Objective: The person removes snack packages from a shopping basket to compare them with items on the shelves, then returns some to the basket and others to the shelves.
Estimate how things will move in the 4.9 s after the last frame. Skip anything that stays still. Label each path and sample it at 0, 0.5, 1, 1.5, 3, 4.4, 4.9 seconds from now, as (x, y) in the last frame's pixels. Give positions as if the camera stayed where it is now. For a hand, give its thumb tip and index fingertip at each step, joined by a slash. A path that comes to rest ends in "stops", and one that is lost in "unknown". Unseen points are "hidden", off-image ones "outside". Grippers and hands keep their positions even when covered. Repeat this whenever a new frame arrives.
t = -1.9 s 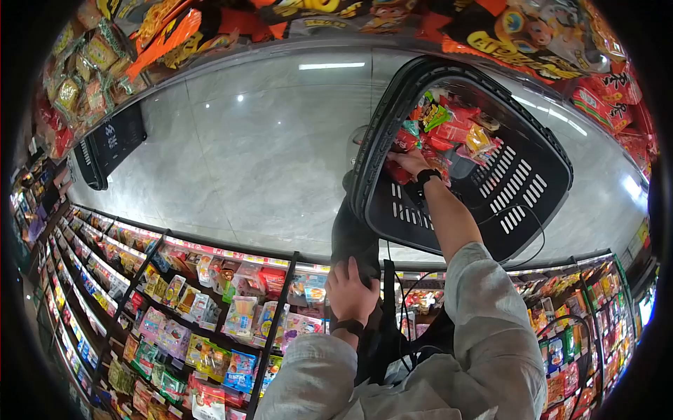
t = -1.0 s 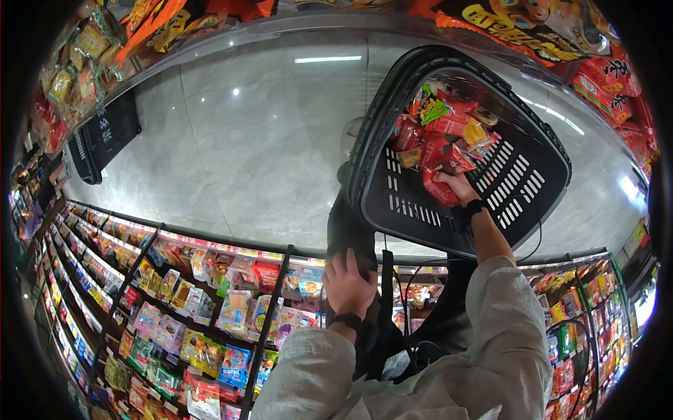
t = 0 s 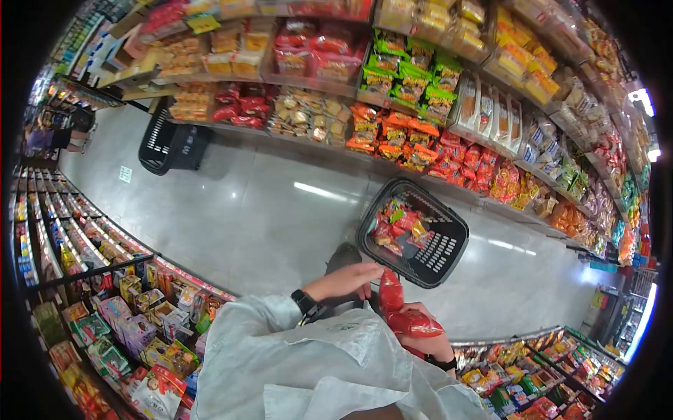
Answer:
small red snack packet: (391, 291) (333, 369) (227, 355) (131, 283) (220, 103) (199, 109) (210, 103)
small red snack packet: (414, 314) (361, 378) (306, 383) (167, 307) (225, 254) (205, 298) hidden
small red snack packet: (414, 325) (369, 386) (318, 380) (170, 302) (239, 265) (208, 300) hidden
left hand: (380, 271)/(382, 277) (328, 361)/(333, 339) (239, 362)/(224, 327) (152, 301)/(141, 264) (207, 123)/(221, 115) (201, 114)/(208, 115) (213, 105)/(217, 110)
right hand: (398, 339)/(402, 312) (354, 393)/(364, 371) (305, 388)/(309, 365) (169, 318)/(164, 285) (234, 251)/(250, 255) (194, 288)/(206, 299) unknown

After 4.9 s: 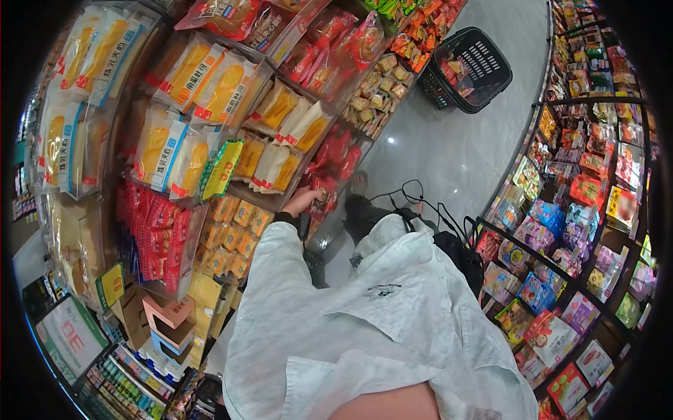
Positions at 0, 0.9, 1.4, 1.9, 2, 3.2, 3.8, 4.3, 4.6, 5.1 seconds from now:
small red snack packet: (323, 197) (334, 190) (331, 189) (317, 178) (318, 177) (429, 226) (429, 226) hidden hidden hidden
small red snack packet: hidden hidden hidden hidden hidden (555, 241) (534, 235) (342, 153) (329, 145) (323, 149)
small red snack packet: hidden hidden hidden hidden hidden (520, 257) (515, 260) (526, 207) (507, 217) (512, 187)
left hand: (321, 197)/(324, 195) (338, 206)/(335, 190) (336, 205)/(336, 194) (322, 191)/(312, 177) (322, 193)/(313, 178) (514, 246)/(516, 215) (501, 238)/(496, 220) (340, 166)/(322, 165) (328, 150)/(311, 150) (327, 157)/(320, 154)

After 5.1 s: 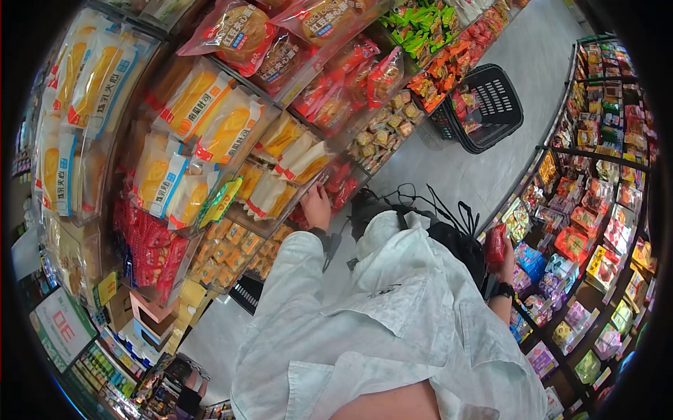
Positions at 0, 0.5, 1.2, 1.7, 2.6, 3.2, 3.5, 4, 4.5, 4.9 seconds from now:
small red snack packet: (321, 186) (319, 197) (378, 230) hidden hidden hidden hidden hidden hidden hidden
small red snack packet: (495, 247) (506, 216) (478, 210) (344, 181) (342, 183) (354, 180) stops
left hand: (324, 188)/(317, 183) (327, 193)/(316, 187) (474, 217)/(453, 192) (358, 187)/(357, 189) (344, 193)/(344, 195) (353, 176)/(357, 186) (342, 167)/(350, 176) (358, 178)/(345, 177) (368, 185)/(346, 168) (361, 192)/(338, 170)
right hand: (505, 234)/(493, 232) (515, 204)/(504, 202) (495, 231)/(494, 190) (515, 191)/(512, 183) (504, 238)/(501, 233) (509, 237)/(506, 231) (507, 243)/(504, 238) (496, 252)/(494, 247) (490, 255)/(489, 249) (488, 253)/(486, 248)

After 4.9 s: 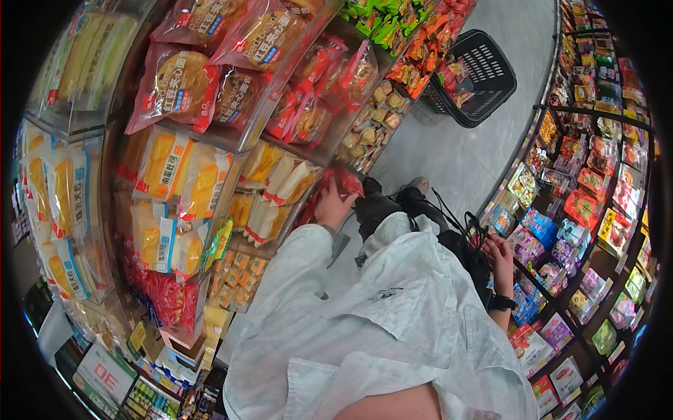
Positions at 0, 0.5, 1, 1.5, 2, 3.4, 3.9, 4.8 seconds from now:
small red snack packet: (346, 184) (343, 181) (346, 182) (342, 181) (342, 182) (333, 192) stops
left hand: (356, 197)/(329, 177) (353, 186)/(326, 179) (355, 184)/(332, 177) (344, 182)/(337, 180) (343, 176)/(334, 172) (396, 225)/(393, 225) (463, 140)/(460, 142) (493, 192)/(490, 193)
right hand: (493, 243)/(490, 237) (492, 243)/(490, 237) (503, 226)/(499, 220) (519, 220)/(517, 215) (489, 262)/(487, 259) (493, 266)/(491, 268) (540, 230)/(538, 232) (564, 147)/(564, 149)

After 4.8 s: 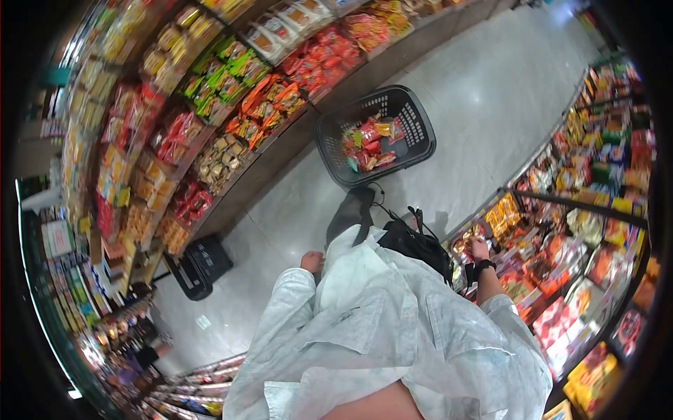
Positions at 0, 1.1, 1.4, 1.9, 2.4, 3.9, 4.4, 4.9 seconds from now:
large red pastry packet: (369, 133) (369, 133) (369, 133) (369, 133) (369, 133) (371, 143) (375, 146) (346, 143)
right hand: (469, 235)/(468, 238) (468, 165)/(466, 168) (478, 152)/(476, 155) (477, 136)/(476, 139) (467, 108)/(468, 110) (371, 138)/(358, 124) (379, 147)/(374, 133) (345, 146)/(342, 138)

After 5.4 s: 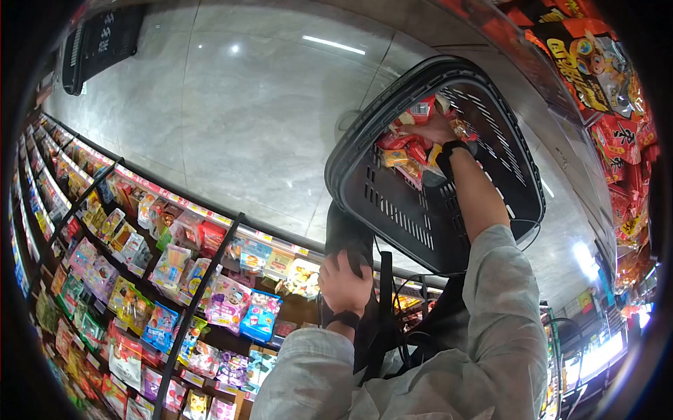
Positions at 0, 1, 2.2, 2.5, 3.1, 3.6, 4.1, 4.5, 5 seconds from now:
large red pastry packet: (416, 112) (409, 120) (425, 156) (453, 227) hidden outside outside hidden hidden
orange snack packet: hidden hidden (427, 116) (454, 164) outside outside outside (95, 375) (54, 350)
green snack packet: hidden hidden hidden (472, 186) (416, 394) outside outside outside hidden
left hand: (361, 266)/(344, 252) (361, 267)/(344, 254) (363, 269)/(345, 255) (364, 270)/(347, 255) outside outside outside (92, 397)/(96, 397) unknown
right hand: (404, 130)/(417, 105) (399, 136)/(413, 111) (415, 179)/(435, 153) (432, 251)/(478, 202) unknown

